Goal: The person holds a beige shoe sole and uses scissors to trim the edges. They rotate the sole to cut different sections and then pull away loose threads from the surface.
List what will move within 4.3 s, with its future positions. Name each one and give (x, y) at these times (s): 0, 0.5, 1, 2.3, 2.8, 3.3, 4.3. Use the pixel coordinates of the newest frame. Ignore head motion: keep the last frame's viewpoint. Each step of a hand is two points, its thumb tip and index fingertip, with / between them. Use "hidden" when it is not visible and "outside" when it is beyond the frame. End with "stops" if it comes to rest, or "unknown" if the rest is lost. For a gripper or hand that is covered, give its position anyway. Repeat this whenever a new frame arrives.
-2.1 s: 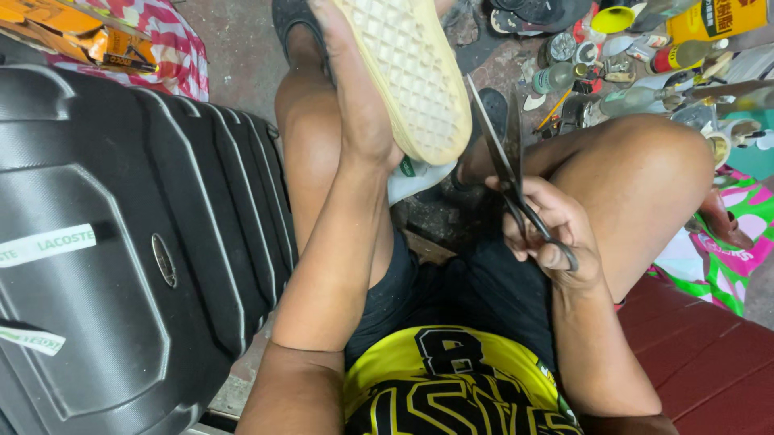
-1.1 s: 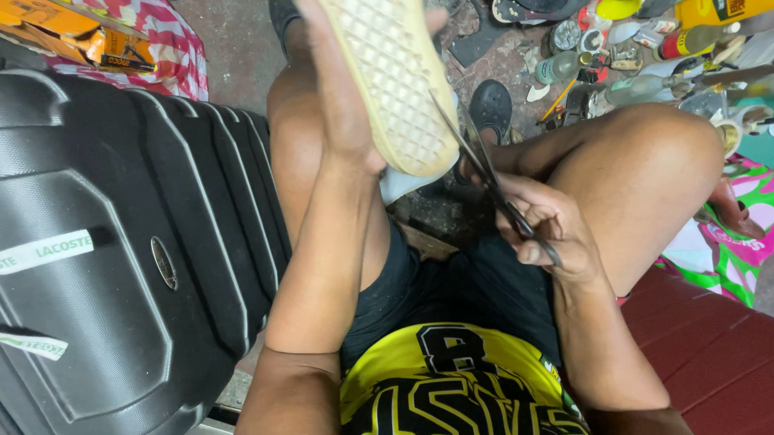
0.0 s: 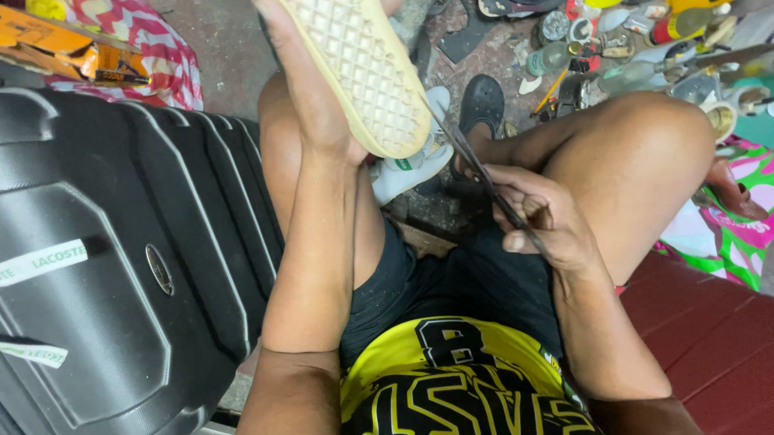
beige shoe sole: (353, 51) (377, 50) (359, 52) (358, 48) (361, 57) (387, 53) (374, 68)
black-handled metal scissors: (487, 184) (508, 181) (483, 189) (485, 195) (489, 194) stops
left hand: (257, 22)/outside (288, 35)/outside (282, 57)/outside (282, 44)/outside (273, 34)/outside (313, 30)/outside (293, 30)/outside
right hand: (512, 247)/(479, 174) (538, 247)/(488, 170) (513, 247)/(471, 183) (516, 255)/(470, 193) (523, 253)/(469, 192) (533, 246)/(481, 180) (534, 252)/(482, 186)

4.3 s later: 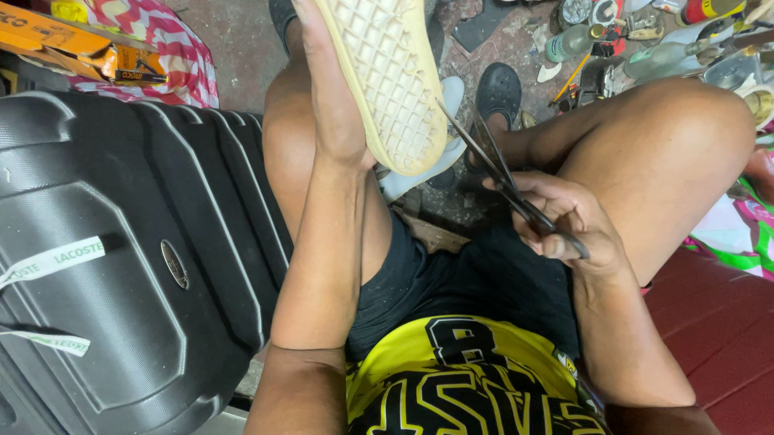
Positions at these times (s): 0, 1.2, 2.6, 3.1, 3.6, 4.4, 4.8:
beige shoe sole: (382, 60) (392, 49) (414, 54) (397, 53) (436, 73) (402, 51) (402, 68)
black-handled metal scissors: (508, 188) (507, 185) (515, 184) (507, 187) (494, 176) (510, 184) (518, 188)
left hand: (298, 25)/outside (321, 37)/(403, 1) (344, 23)/outside (322, 32)/outside (368, 25)/(462, 7) (320, 36)/outside (323, 23)/(425, 6)
right hand: (548, 248)/(495, 180) (541, 242)/(492, 179) (550, 246)/(499, 178) (543, 244)/(492, 183) (512, 245)/(490, 171) (541, 243)/(494, 182) (559, 246)/(498, 186)

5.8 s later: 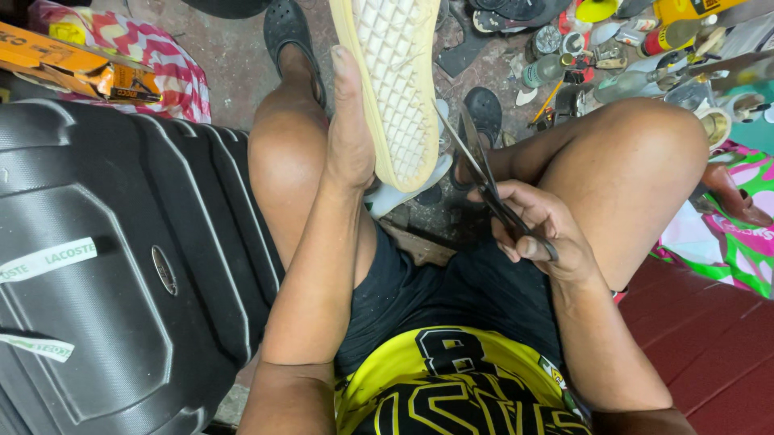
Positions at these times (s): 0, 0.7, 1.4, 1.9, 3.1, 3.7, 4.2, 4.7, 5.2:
beige shoe sole: (394, 70) (426, 84) (395, 64) (399, 74) (399, 84) (401, 68) (399, 67) (406, 78) (410, 71)
black-handled metal scissors: (492, 193) (493, 186) (493, 195) (497, 189) (501, 192) (503, 192) (494, 192) (487, 180) (508, 179)
left hand: (334, 56)/(406, 31) (360, 51)/(448, 41) (339, 62)/(415, 38) (329, 50)/(426, 38) (337, 76)/(426, 51) (345, 75)/(415, 51) (349, 95)/(409, 68) (338, 58)/(430, 37) (356, 67)/(433, 48)
right hand: (526, 248)/(478, 196) (514, 247)/(480, 179) (527, 245)/(477, 193) (526, 249)/(478, 194) (553, 241)/(475, 196) (546, 249)/(483, 190) (539, 246)/(476, 193) (508, 250)/(480, 178) (541, 242)/(488, 178)

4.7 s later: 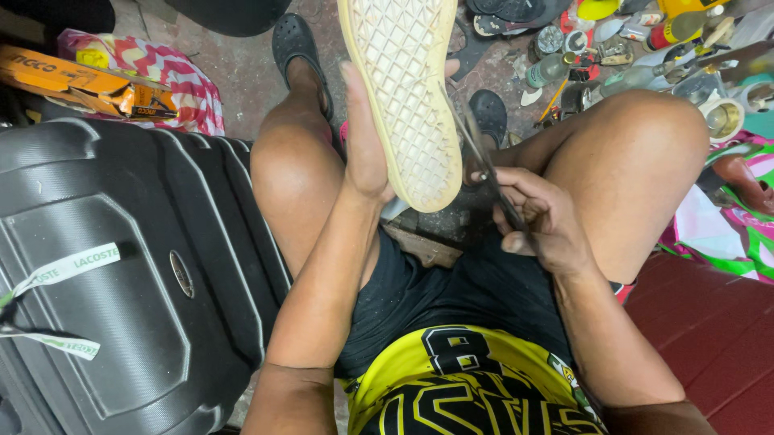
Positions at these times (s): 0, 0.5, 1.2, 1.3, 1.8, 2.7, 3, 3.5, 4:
beige shoe sole: (406, 82) (410, 76) (404, 79) (411, 81) (403, 53) (343, 7) outside outside (433, 21)
black-handled metal scissors: (491, 179) (511, 176) (492, 177) (484, 172) (713, 142) (552, 156) (557, 144) (560, 144) hidden
left hand: (340, 66)/(429, 42) (357, 74)/(431, 52) (344, 81)/(423, 55) (364, 75)/(447, 68) (331, 55)/(452, 45) (321, 56)/(394, 59) (259, 59)/(362, 58) (246, 40)/(373, 22) (346, 38)/(476, 58)
right hand: (513, 246)/(484, 177) (546, 236)/(492, 176) (511, 239)/(480, 178) (484, 247)/(484, 167) (726, 236)/(663, 153) (526, 162)/(542, 153) (531, 153)/(563, 138) (535, 163)/(551, 149) (718, 71)/(699, 54)

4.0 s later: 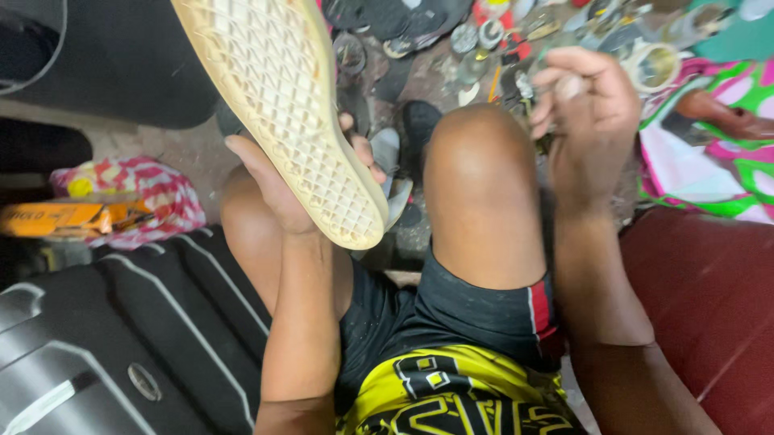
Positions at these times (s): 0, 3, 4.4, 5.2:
beige shoe sole: (288, 109) (377, 143) (399, 142) (474, 74)
left hand: (218, 149)/(339, 125) (346, 131)/(379, 111) (289, 118)/(277, 165) (211, 137)/(152, 117)
right hand: (553, 76)/(539, 58) outside (396, 119)/(400, 109) (500, 23)/(459, 19)

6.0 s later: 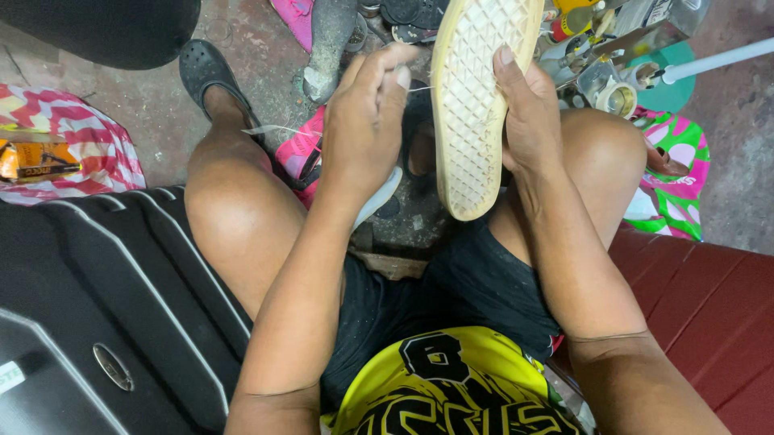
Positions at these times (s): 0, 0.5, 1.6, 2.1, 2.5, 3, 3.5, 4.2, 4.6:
beige shoe sole: (476, 87) (562, 68) (483, 95) (451, 63) (467, 70) (554, 74) (558, 70) (538, 45) (481, 52)
thin white thread: (288, 130) (372, 88) hidden hidden hidden (379, 90) (477, 142) hidden hidden
left hand: (405, 80)/(410, 82) (260, 80)/(248, 119) (418, 91)/(411, 133) (375, 53)/(382, 100) (369, 59)/(388, 72) (309, 31)/(325, 43) (428, 182)/(407, 199) (353, 230)/(307, 202) (424, 224)/(377, 167)
right hand: (506, 49)/(477, 40) outside (560, 28)/(550, 28) (464, 41)/(410, 19) (540, 25)/(447, 29) (633, 18)/(558, 15) (632, 3)/outside outside (502, 86)/(408, 73)

